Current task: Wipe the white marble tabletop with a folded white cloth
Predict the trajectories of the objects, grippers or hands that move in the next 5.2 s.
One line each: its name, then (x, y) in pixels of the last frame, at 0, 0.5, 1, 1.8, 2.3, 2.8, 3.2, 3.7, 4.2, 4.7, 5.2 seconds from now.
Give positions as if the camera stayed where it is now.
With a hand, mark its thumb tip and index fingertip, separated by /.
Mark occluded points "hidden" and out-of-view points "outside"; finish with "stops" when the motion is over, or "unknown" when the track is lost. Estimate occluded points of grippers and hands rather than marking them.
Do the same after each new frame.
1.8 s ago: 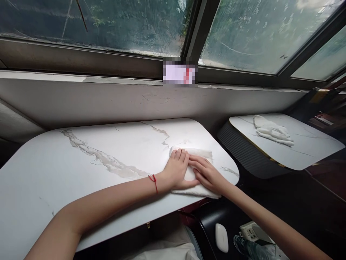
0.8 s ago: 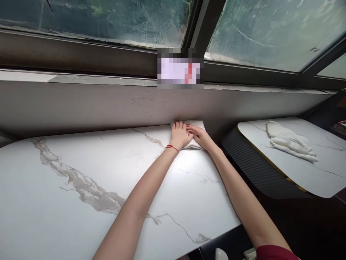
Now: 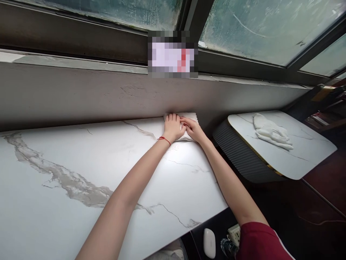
folded white cloth: (181, 127) (194, 140) (200, 189) (165, 137) (158, 131) (156, 141) (151, 192) (141, 201) (132, 159) (117, 141) (113, 138)
left hand: (183, 125)/(178, 120) (196, 141)/(189, 129) (202, 191)/(197, 168) (168, 137)/(162, 125) (160, 131)/(156, 122) (160, 142)/(153, 132) (156, 194)/(146, 174) (148, 201)/(140, 173) (132, 161)/(125, 142) (114, 142)/(109, 130) (108, 140)/(104, 127)
right hand: (185, 126)/(177, 122) (198, 141)/(189, 136) (204, 194)/(194, 180) (171, 136)/(162, 132) (164, 129)/(156, 126) (163, 140)/(153, 135) (158, 190)/(144, 182) (152, 199)/(134, 183) (130, 160)/(123, 145) (113, 140)/(109, 130) (108, 134)/(104, 130)

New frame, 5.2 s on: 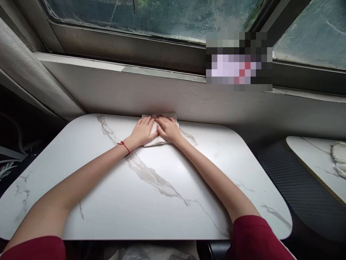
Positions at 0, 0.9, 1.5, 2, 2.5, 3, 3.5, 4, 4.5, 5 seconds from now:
folded white cloth: (159, 130) (140, 165) (129, 198) (128, 154) (125, 135) (110, 128) (96, 127) (93, 126) (95, 132) (61, 170)
left hand: (156, 130)/(154, 120) (136, 165)/(135, 148) (117, 205)/(121, 176) (120, 160)/(122, 145) (119, 134)/(120, 125) (104, 129)/(102, 121) (88, 128)/(86, 120) (86, 129)/(84, 120) (88, 133)/(86, 125) (53, 187)/(46, 169)
right hand: (158, 126)/(154, 121) (134, 162)/(134, 147) (119, 204)/(119, 179) (123, 160)/(120, 148) (122, 135)/(120, 127) (108, 129)/(103, 123) (93, 127)/(88, 122) (90, 127)/(85, 122) (92, 132)/(89, 126) (52, 177)/(54, 161)

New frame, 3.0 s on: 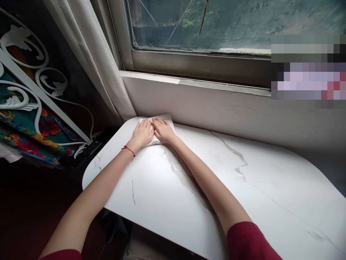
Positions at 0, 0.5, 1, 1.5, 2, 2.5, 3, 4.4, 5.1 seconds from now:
folded white cloth: (156, 129) (145, 127) (143, 126) (145, 130) (122, 157) (110, 171) (116, 161) (159, 128) (158, 168)
left hand: (153, 130)/(150, 123) (140, 127)/(138, 120) (139, 127)/(137, 120) (140, 131)/(139, 124) (117, 168)/(114, 153) (107, 191)/(99, 176) (115, 163)/(112, 152) (157, 124)/(155, 118) (154, 161)/(158, 149)
right hand: (155, 129)/(151, 124) (144, 126)/(140, 122) (142, 126)/(138, 122) (144, 131)/(141, 125) (117, 160)/(119, 148) (102, 179)/(104, 165) (110, 164)/(111, 157) (159, 128)/(156, 122) (160, 168)/(156, 155)

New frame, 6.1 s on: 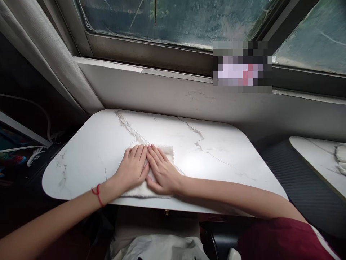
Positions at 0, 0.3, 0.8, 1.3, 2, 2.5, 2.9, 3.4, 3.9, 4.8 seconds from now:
folded white cloth: (149, 170) (154, 146) (158, 124) (160, 122) (169, 140) (185, 177) (190, 174) (190, 137) (192, 125) (208, 147)
left hand: (147, 162)/(147, 148) (154, 138)/(154, 130) (158, 118)/(157, 115) (159, 116)/(156, 113) (170, 135)/(169, 129) (184, 173)/(193, 159) (191, 170)/(194, 156) (191, 132)/(191, 128) (192, 119)/(189, 116) (211, 142)/(207, 136)
right hand: (146, 178)/(144, 152) (154, 148)/(150, 132) (157, 126)/(154, 116) (158, 123)/(155, 114) (172, 143)/(167, 131) (189, 184)/(183, 160) (194, 181)/(187, 157) (188, 140)/(186, 128) (191, 125)/(188, 116) (211, 149)/(206, 136)

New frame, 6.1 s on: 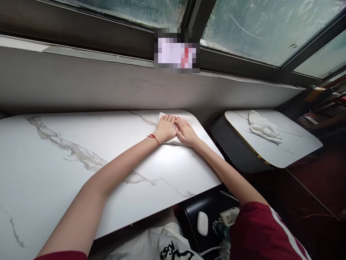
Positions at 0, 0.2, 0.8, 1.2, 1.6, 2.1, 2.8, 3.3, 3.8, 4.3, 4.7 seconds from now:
folded white cloth: (175, 129) (175, 124) (180, 120) (180, 120) (192, 133) (209, 158) (183, 124) (178, 119) (177, 119) (187, 148) (190, 167)
left hand: (177, 126)/(175, 119) (176, 121)/(173, 114) (181, 117)/(178, 112) (181, 117)/(178, 112) (193, 131)/(190, 123) (212, 159)/(208, 143) (184, 123)/(181, 114) (178, 117)/(175, 112) (177, 119)/(176, 113) (186, 151)/(186, 136) (192, 173)/(190, 151)
right hand: (177, 131)/(172, 120) (176, 125)/(171, 116) (182, 120)/(177, 112) (183, 120)/(177, 113) (194, 135)/(188, 124) (213, 162)/(207, 146) (187, 122)/(179, 116) (180, 116)/(174, 112) (180, 119)/(174, 113) (190, 150)/(183, 139) (194, 169)/(186, 153)

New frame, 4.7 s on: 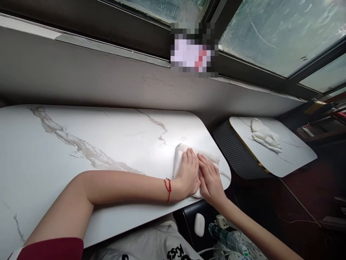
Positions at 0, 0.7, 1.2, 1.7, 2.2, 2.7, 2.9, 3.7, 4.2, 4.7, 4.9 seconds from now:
folded white cloth: (196, 170) (173, 128) (162, 119) (164, 138) (175, 178) (165, 158) (155, 143) (137, 121) (139, 120) (140, 143) (135, 175)
left hand: (197, 177)/(195, 155) (172, 130)/(171, 119) (160, 118)/(159, 112) (163, 137)/(160, 125) (174, 181)/(174, 160) (163, 160)/(161, 143) (156, 144)/(152, 130) (138, 121)/(134, 113) (137, 121)/(134, 112) (133, 147)/(134, 132) (128, 180)/(133, 157)
right hand: (200, 174)/(195, 157) (175, 129)/(169, 121) (164, 118)/(158, 112) (166, 137)/(161, 128) (178, 181)/(173, 163) (168, 159)/(160, 147) (158, 143)/(151, 134) (142, 120)/(135, 113) (142, 120)/(134, 112) (135, 147)/(132, 134) (130, 180)/(122, 163)

